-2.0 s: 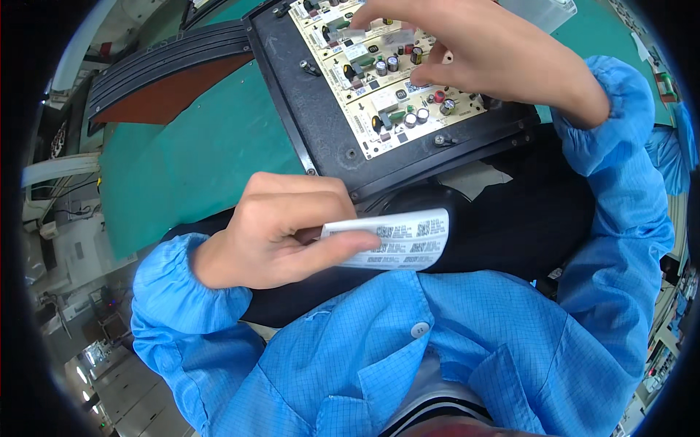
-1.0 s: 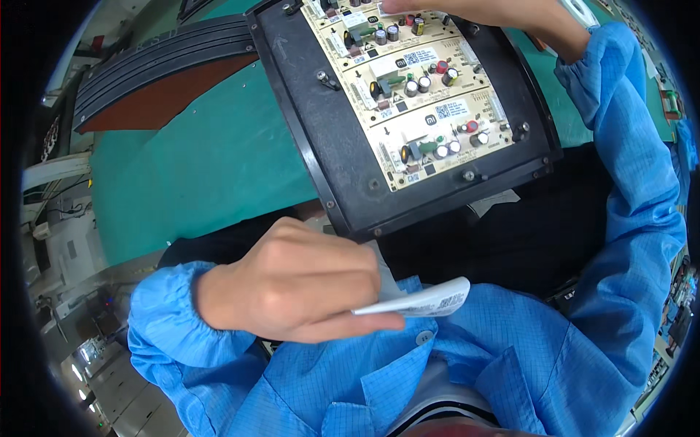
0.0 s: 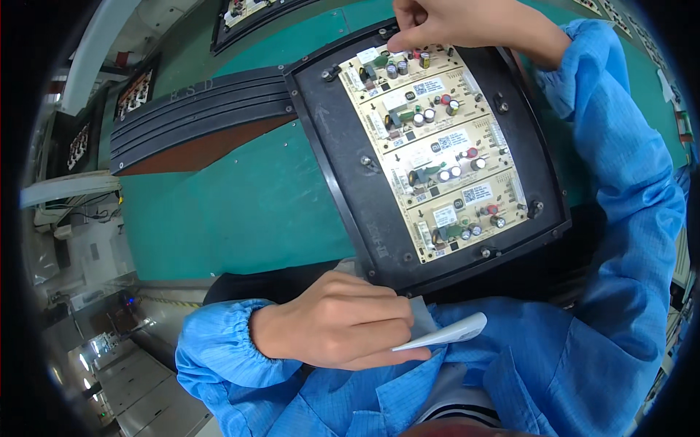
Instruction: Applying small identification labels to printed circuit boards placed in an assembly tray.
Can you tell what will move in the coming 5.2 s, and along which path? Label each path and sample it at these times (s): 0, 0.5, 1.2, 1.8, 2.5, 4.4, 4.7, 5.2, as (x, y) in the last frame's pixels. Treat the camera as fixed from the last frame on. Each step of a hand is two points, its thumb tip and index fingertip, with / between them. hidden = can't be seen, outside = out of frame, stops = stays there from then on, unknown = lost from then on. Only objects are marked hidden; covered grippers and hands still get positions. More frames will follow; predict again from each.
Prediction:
white QR label sheet: (448, 332) (355, 251) (335, 299) (298, 303) (325, 287) (295, 266) (272, 232) (288, 232)
beige circuit board panel: (435, 144) (435, 144) (435, 144) (440, 135) outside hidden hidden hidden
bunch of brown clamp strips: hidden hidden (514, 44) (514, 44) (514, 44) (532, 64) (440, 17) hidden
small QR label: hidden hidden hidden hidden hidden hidden (308, 163) (280, 122)
small QR label: hidden hidden hidden hidden hidden hidden (263, 170) (280, 164)
small QR label: hidden hidden hidden hidden hidden hidden (233, 172) (256, 164)
left hand: (414, 351)/(393, 334) (326, 216)/(313, 222) (333, 294)/(321, 264) (286, 286)/(298, 284) (323, 265)/(328, 267) (238, 204)/(266, 238) (225, 187)/(247, 175) (243, 187)/(274, 171)
right hand: (402, 50)/(420, 30) (440, 15)/(438, 7) (437, 114)/(412, 75) (463, 346)/(486, 256) outside (466, 47)/(476, 31) (309, 204)/(322, 176) (308, 136)/(318, 128)

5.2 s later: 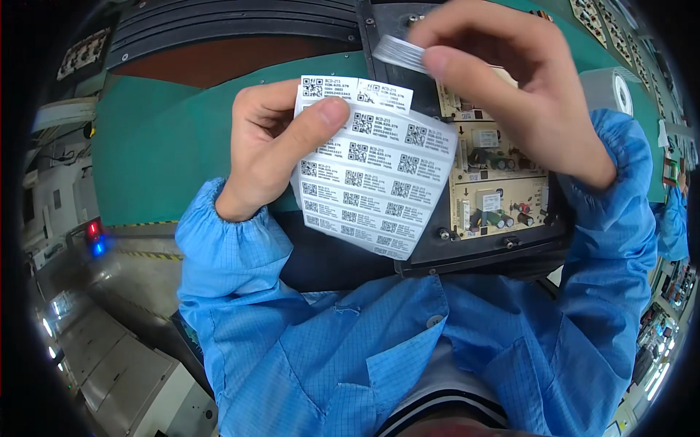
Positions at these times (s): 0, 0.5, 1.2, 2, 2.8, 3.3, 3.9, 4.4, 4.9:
white QR label sheet: (372, 169) (374, 176) (365, 174) (335, 164) (344, 169) (337, 176) (342, 182) (349, 186) (352, 182)
small QR label: (400, 54) (343, 11) (404, 38) (526, 106) hidden hidden hidden hidden hidden
small QR label: (384, 95) (383, 81) (408, 84) (502, 128) (499, 85) (475, 76) (504, 93) (512, 94) (522, 96)
small QR label: (328, 88) (338, 95) (441, 121) (512, 151) (503, 140) (493, 150) (520, 148) stops
small QR label: (429, 138) (433, 157) (419, 118) (505, 192) (521, 204) stops
left hand: (334, 106)/(362, 100) (343, 121)/(363, 128) (338, 92)/(356, 119) (303, 87)/(295, 122) (306, 84)/(310, 128) (297, 98)/(292, 130) (305, 109)/(300, 135) (309, 111)/(315, 136) (316, 111)/(323, 135)
right hand: (439, 79)/(433, 75) (377, 87)/(361, 42) (411, 103)/(391, 25) (515, 180)/(511, 105) (572, 158)/(570, 108) (610, 182)/(613, 146) (505, 88)/(488, 39) (515, 101)/(493, 57) (530, 76)/(541, 18)

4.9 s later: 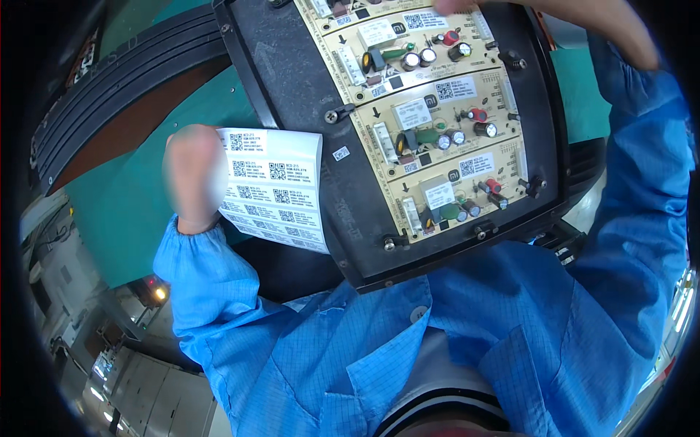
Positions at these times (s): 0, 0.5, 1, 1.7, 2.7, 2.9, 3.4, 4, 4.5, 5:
white QR label sheet: (272, 186) (270, 184) (284, 182) (260, 228) (333, 210) (351, 323) (399, 281) (421, 280) (263, 209) (246, 183)
beige circuit board panel: (424, 87) (424, 87) (424, 87) (424, 87) (424, 87) (424, 87) (424, 87) (424, 87) (389, 63) outside
left hand: (205, 133)/(228, 148) (201, 130)/(223, 146) (213, 130)/(234, 144) (184, 189)/(207, 201) (331, 167)/(314, 157) (320, 300)/(292, 263) (371, 314)/(343, 301) (394, 286)/(366, 265) (231, 141)/(255, 151) (204, 122)/(215, 124)
right hand: outside outside outside outside (523, 40)/outside (548, 119)/(555, 24) (529, 170)/(529, 77) (496, 205)/(461, 178) (440, 218)/(409, 193) (475, 140)/(485, 29)

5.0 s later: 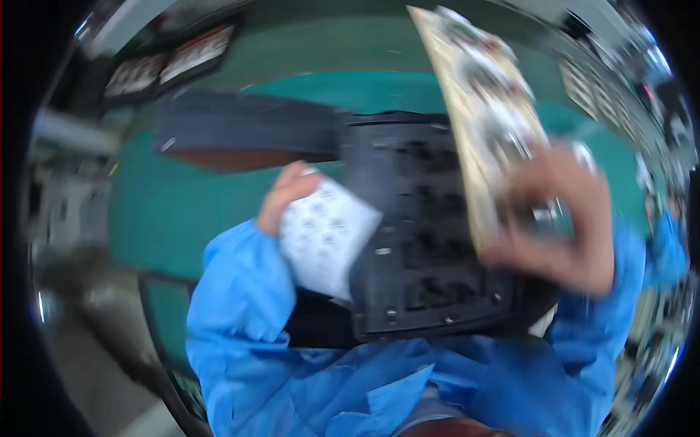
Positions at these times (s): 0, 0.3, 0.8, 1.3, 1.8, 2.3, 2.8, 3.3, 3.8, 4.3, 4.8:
white QR label sheet: (326, 235) (334, 233) (358, 236) (346, 218) (497, 353) (544, 329) (537, 281) (551, 281) (530, 277) (608, 314) (509, 326)
beige circuit board panel: (492, 131) (531, 41) hidden hidden hidden hidden hidden hidden hidden hidden hidden
left hand: (319, 175)/(321, 181) (328, 171)/(340, 190) (352, 172)/(354, 176) (336, 146)/(365, 171) (286, 186)/(337, 211) (403, 186)/(378, 156) (347, 158)/(348, 150) (330, 159)/(332, 167) (333, 148)/(328, 159) (337, 139)/(334, 141) (371, 132)/(361, 152)
right hand: (496, 244)/(513, 196) (520, 44)/(529, 41) (476, 26)/(484, 16) (278, 51)/(291, 37) (601, 322)/(594, 280) (550, 311)/(538, 292) (546, 247)/(534, 239) (569, 248)/(550, 242) (535, 248)/(539, 215) (647, 321)/(632, 318) (505, 292)/(498, 275)

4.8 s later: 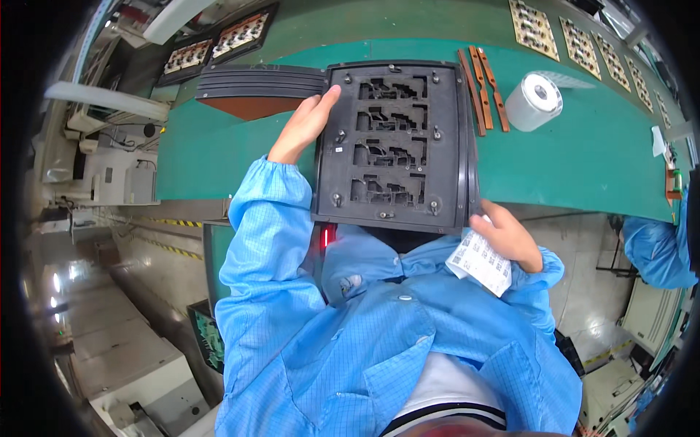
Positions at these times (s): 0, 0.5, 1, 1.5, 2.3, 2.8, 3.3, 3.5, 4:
white QR label sheet: (481, 262) (475, 259) (478, 244) (284, 259) (482, 187) (486, 166) (506, 166) stops
black assembly tray with small white sticker: (390, 147) (389, 142) (327, 199) (222, 293) hidden hidden (241, 283) stops
bunch of brown clamp strips: (485, 90) (485, 90) (485, 90) (485, 90) (485, 90) (449, 103) (316, 219) (273, 247) (246, 231)
left hand: (334, 84)/(337, 104) (326, 82)/(344, 90) (247, 215)/(262, 196) (205, 318)/(210, 294) (300, 124)/(300, 104) (433, 87)/(461, 88) (301, 211)/(321, 200) (253, 244)/(265, 226) (237, 234)/(237, 210)
right hand: (471, 221)/(470, 211) (476, 208)/(471, 200) (465, 196)/(459, 177) (237, 253)/(258, 243) (508, 147)/(499, 137) (516, 140)/(511, 134) (532, 137)/(524, 131) stops

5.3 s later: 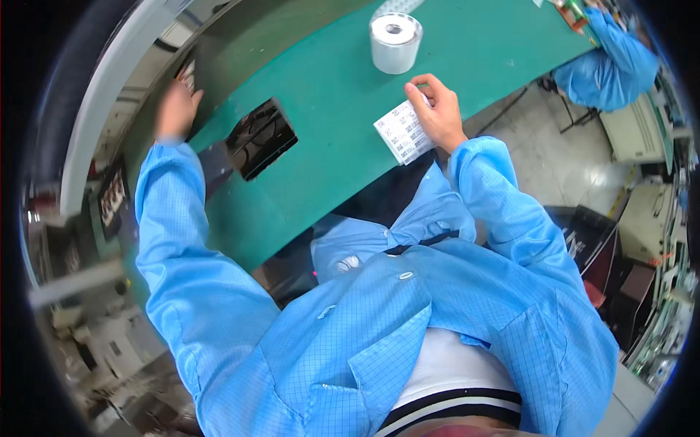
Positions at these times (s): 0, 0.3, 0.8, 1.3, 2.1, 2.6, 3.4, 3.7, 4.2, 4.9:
white QR label sheet: (405, 131) (402, 163) (313, 185) (311, 193) (317, 211) (321, 216) (324, 205) (324, 210) (318, 210) (315, 211)
black assembly tray with circuit boards and brown strip: (188, 74) (278, 85) (323, 119) stops
small QR label: hidden hidden hidden hidden (273, 153) (310, 129) (321, 103) (283, 123) (317, 106) hidden
small QR label: hidden hidden hidden hidden (288, 178) (301, 166) (325, 122) (285, 158) (335, 119) (334, 111)
small QR label: hidden hidden hidden hidden hidden hidden (319, 164) (278, 184) (334, 145) (332, 147)
left hand: (199, 91)/(189, 81) (275, 138)/(268, 131) (264, 193)/(290, 168) (288, 182)/(285, 174) (297, 184)/(299, 191) (299, 180)/(306, 182) (310, 188)/(299, 201) (310, 188)/(303, 201) (302, 188)/(308, 193) (302, 193)/(312, 187)
right hand: (407, 88)/(411, 88) (404, 106)/(395, 104) (305, 140)/(317, 147) (309, 178)/(314, 172) (298, 175)/(276, 150) (315, 168)/(300, 128) (339, 152)/(329, 101) (311, 167)/(304, 127) (354, 131)/(319, 103) (329, 104)/(309, 71)

